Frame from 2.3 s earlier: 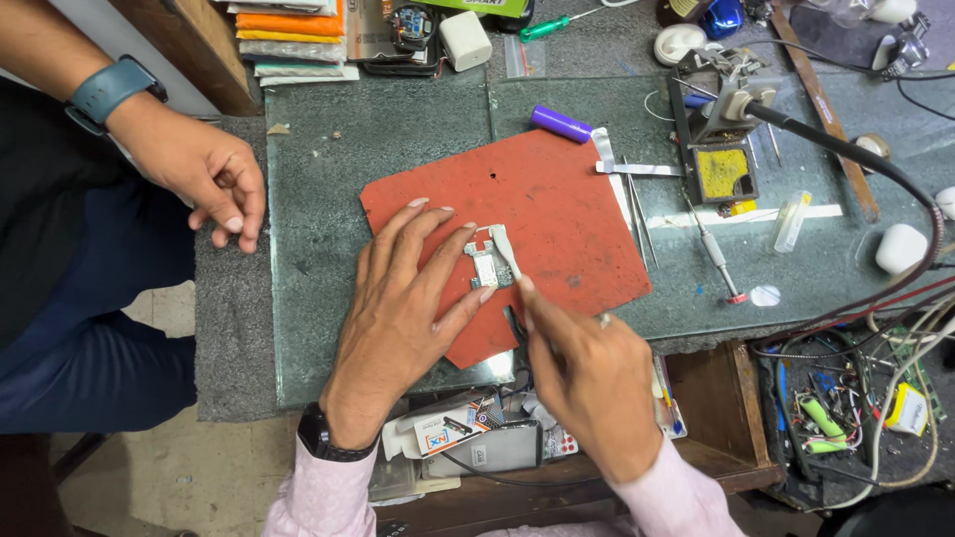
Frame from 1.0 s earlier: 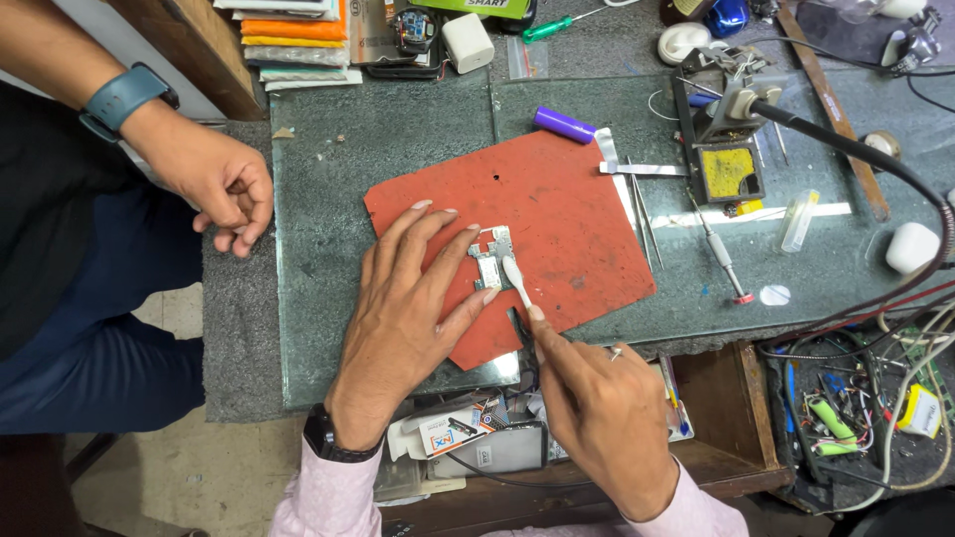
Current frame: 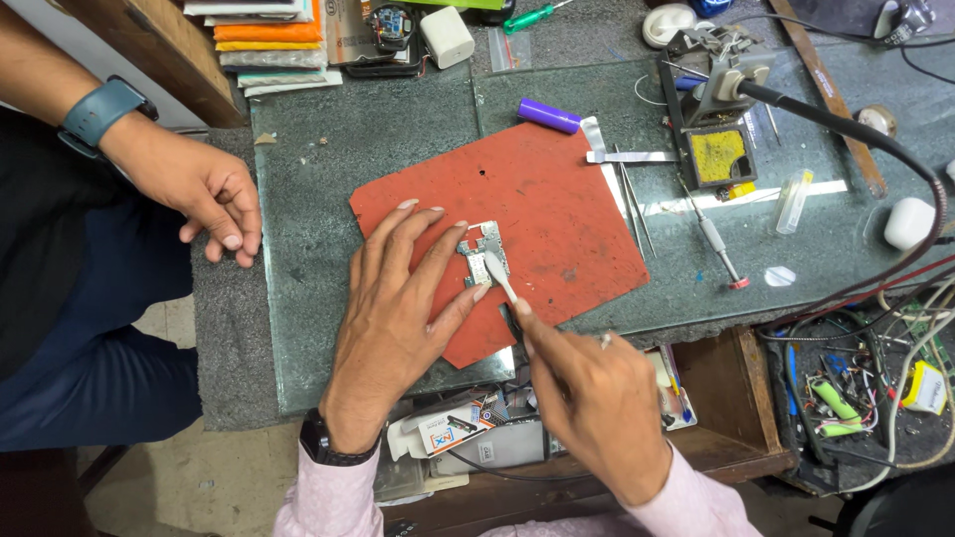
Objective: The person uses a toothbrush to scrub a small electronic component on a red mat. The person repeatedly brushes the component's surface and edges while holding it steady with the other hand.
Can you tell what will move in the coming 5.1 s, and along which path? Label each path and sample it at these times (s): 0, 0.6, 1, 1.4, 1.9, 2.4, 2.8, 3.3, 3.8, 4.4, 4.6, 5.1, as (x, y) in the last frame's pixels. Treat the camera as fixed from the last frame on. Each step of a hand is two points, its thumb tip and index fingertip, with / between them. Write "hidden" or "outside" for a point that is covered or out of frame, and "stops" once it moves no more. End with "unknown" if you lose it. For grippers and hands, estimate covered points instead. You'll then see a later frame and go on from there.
white and yellow toothbrush: (521, 309) (520, 284) (521, 285) (565, 285) (568, 213) (575, 244) (571, 239) (580, 229) (560, 251) (554, 259) (556, 248) (564, 245)
small circuit board: (483, 254) (483, 254) (484, 252) (484, 252) (504, 253) stops
left hand: (479, 293)/(457, 226) (479, 291)/(457, 227) (481, 291)/(459, 227) (472, 284)/(470, 228) (488, 294)/(488, 229) (479, 249)/(497, 219) (483, 254)/(473, 241) stops
right hand: (536, 348)/(517, 300) (533, 331)/(519, 284) (537, 328)/(521, 283) (590, 325)/(583, 277) (584, 216)/(570, 201) (578, 224)/(579, 215) (566, 250)/(573, 230) (580, 228)/(576, 222) (562, 254)/(560, 250) (553, 264)/(554, 263) (562, 246)/(560, 245) (566, 243)/(564, 241)

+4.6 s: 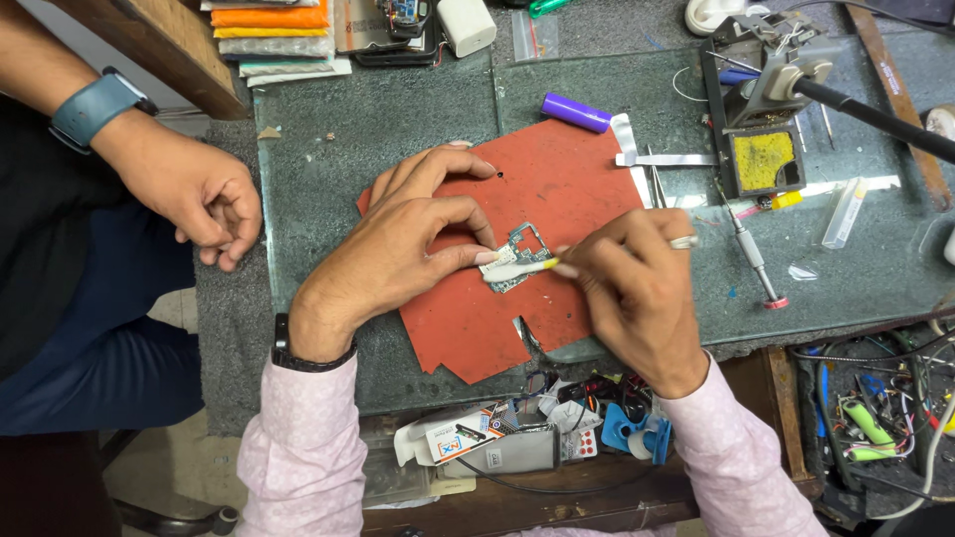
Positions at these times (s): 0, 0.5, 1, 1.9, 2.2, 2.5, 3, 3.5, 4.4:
white and yellow toothbrush: (569, 261) (578, 257) (569, 271) (580, 262) (572, 267) (575, 266) (571, 269) (595, 257) (589, 260)
right hand: (576, 259)/(574, 258) (580, 255)/(578, 254) (563, 277)/(563, 272) (583, 265)/(579, 262) (579, 272)/(574, 266) (574, 269)/(572, 269) (572, 275)/(572, 272) (605, 260)/(596, 260) (593, 262)/(594, 264)

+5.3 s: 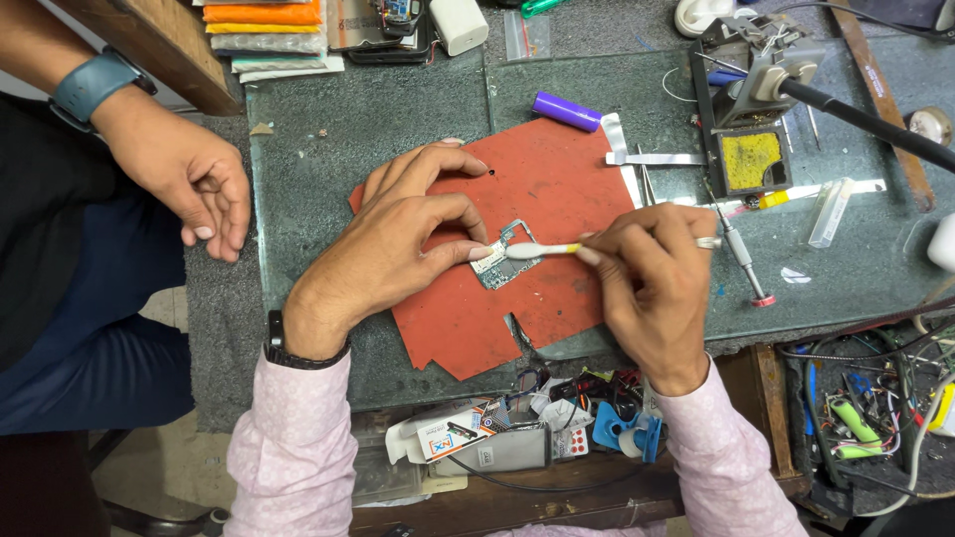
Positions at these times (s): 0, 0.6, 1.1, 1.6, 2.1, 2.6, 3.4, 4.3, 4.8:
white and yellow toothbrush: (592, 248) (560, 262) (555, 267) (580, 253) (568, 263) (556, 267) (580, 251) (608, 243) (606, 243)
right hand: (583, 251)/(583, 254) (559, 266)/(562, 268) (559, 268)/(559, 265) (566, 256)/(569, 257) (561, 271)/(561, 268) (563, 268)/(559, 265) (579, 253)/(581, 250) (598, 243)/(601, 242) (599, 245)/(603, 241)

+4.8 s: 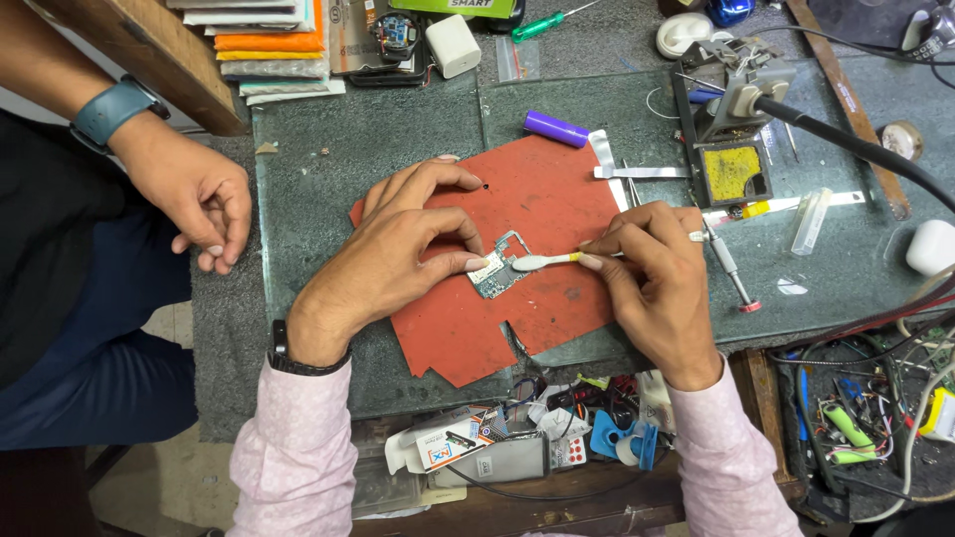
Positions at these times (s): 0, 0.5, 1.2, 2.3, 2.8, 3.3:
white and yellow toothbrush: (595, 254) (591, 256) (580, 259) (579, 263) (551, 280) (583, 263)
right hand: (588, 255)/(592, 252) (581, 260)/(581, 254) (578, 264)/(579, 260) (565, 262)/(568, 261) (555, 290)/(555, 287) (581, 265)/(577, 264)

